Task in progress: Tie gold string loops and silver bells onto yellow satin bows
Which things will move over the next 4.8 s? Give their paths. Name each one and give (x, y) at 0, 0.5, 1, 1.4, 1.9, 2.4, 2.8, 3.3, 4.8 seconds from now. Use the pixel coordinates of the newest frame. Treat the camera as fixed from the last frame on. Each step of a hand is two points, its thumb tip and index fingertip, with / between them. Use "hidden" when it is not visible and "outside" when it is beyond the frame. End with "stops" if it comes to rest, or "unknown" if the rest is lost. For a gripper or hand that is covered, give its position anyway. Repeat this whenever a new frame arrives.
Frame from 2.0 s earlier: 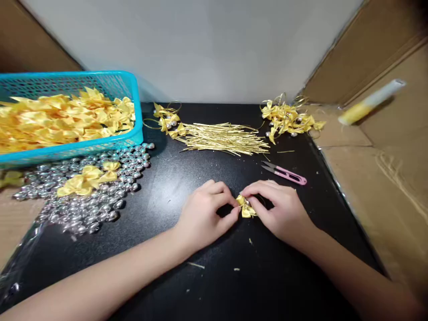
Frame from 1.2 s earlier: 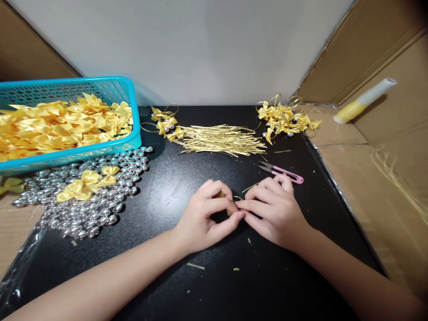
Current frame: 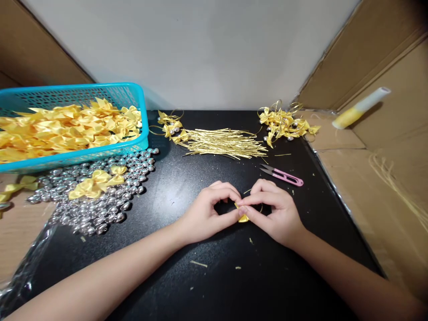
yellow satin bow with silver bell: (242, 214) (239, 209) (238, 206) stops
gold string: (248, 191) (250, 190) (245, 189) (242, 188) (241, 188) (240, 188) (239, 187) (239, 186) (239, 190)
left hand: (244, 211)/(242, 213) (241, 204)/(239, 208) (235, 202)/(236, 204) (236, 204)/(236, 205) (235, 203)/(235, 197) (233, 202)/(235, 204) (234, 200)/(234, 204) stops
right hand: (243, 205)/(240, 208) (247, 201)/(246, 206) (247, 200)/(247, 205) (244, 195)/(243, 200) (240, 195)/(240, 198) (239, 197)/(239, 201) (237, 201)/(239, 207) (240, 201)/(238, 206) (243, 197)/(239, 202)

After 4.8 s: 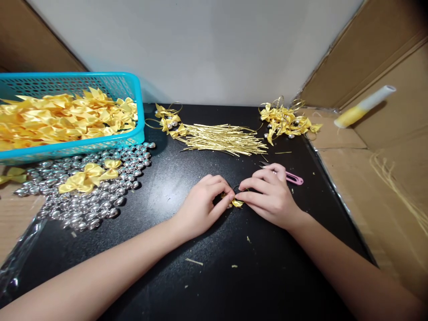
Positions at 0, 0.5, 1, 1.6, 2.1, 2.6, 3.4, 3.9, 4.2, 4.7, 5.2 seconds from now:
left hand: (235, 196)/(233, 203) (235, 196)/(233, 203) (233, 197)/(233, 202) (234, 196)/(233, 203) (236, 204)/(236, 201) (234, 201)/(236, 201) stops

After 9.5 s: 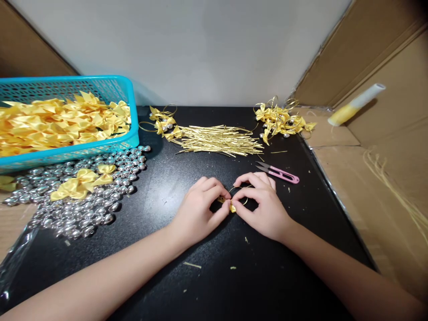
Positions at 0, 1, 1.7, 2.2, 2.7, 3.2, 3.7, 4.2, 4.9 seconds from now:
gold string: (235, 188) (238, 189) (243, 195) (243, 196) (244, 196) (244, 197) (244, 198) (244, 198) (238, 188)

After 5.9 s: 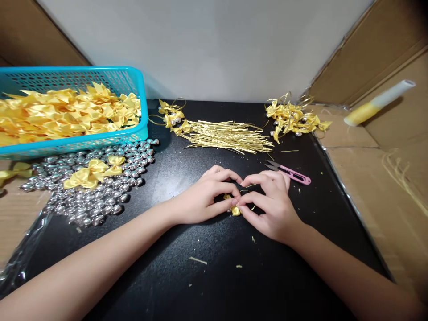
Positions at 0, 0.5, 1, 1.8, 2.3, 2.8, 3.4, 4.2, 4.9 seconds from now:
left hand: (238, 201)/(239, 208) (234, 199)/(234, 203) (239, 204)/(232, 206) (235, 222)/(240, 211) (233, 204)/(240, 200) (234, 204)/(237, 200) (229, 200)/(233, 199) (237, 203)/(232, 202) (236, 199)/(234, 202)

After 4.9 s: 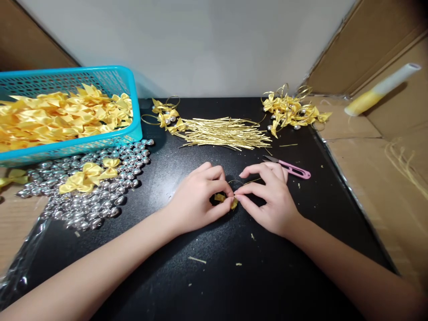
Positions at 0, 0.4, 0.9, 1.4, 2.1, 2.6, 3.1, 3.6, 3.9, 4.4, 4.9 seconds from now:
gold string: (241, 182) (240, 182) (236, 182) (236, 182) (235, 181) (236, 181) (237, 178) (236, 177) (263, 177) (255, 181) (249, 181)
left hand: (233, 197)/(232, 200) (230, 197)/(227, 201) (226, 196)/(227, 201) (230, 198)/(231, 201) (228, 198)/(227, 205) (228, 197)/(227, 204) (228, 198)/(232, 197) (231, 196)/(228, 201) (231, 198)/(227, 203) (229, 196)/(231, 201) (220, 178)/(223, 181)
right hand: (238, 193)/(238, 199) (240, 194)/(239, 200) (241, 191)/(241, 196) (239, 193)/(240, 198) (241, 188)/(241, 195) (241, 188)/(241, 195) (240, 188)/(240, 193) (240, 192)/(237, 198) (239, 192)/(237, 199) (275, 169)/(281, 158) (282, 166)/(290, 170)

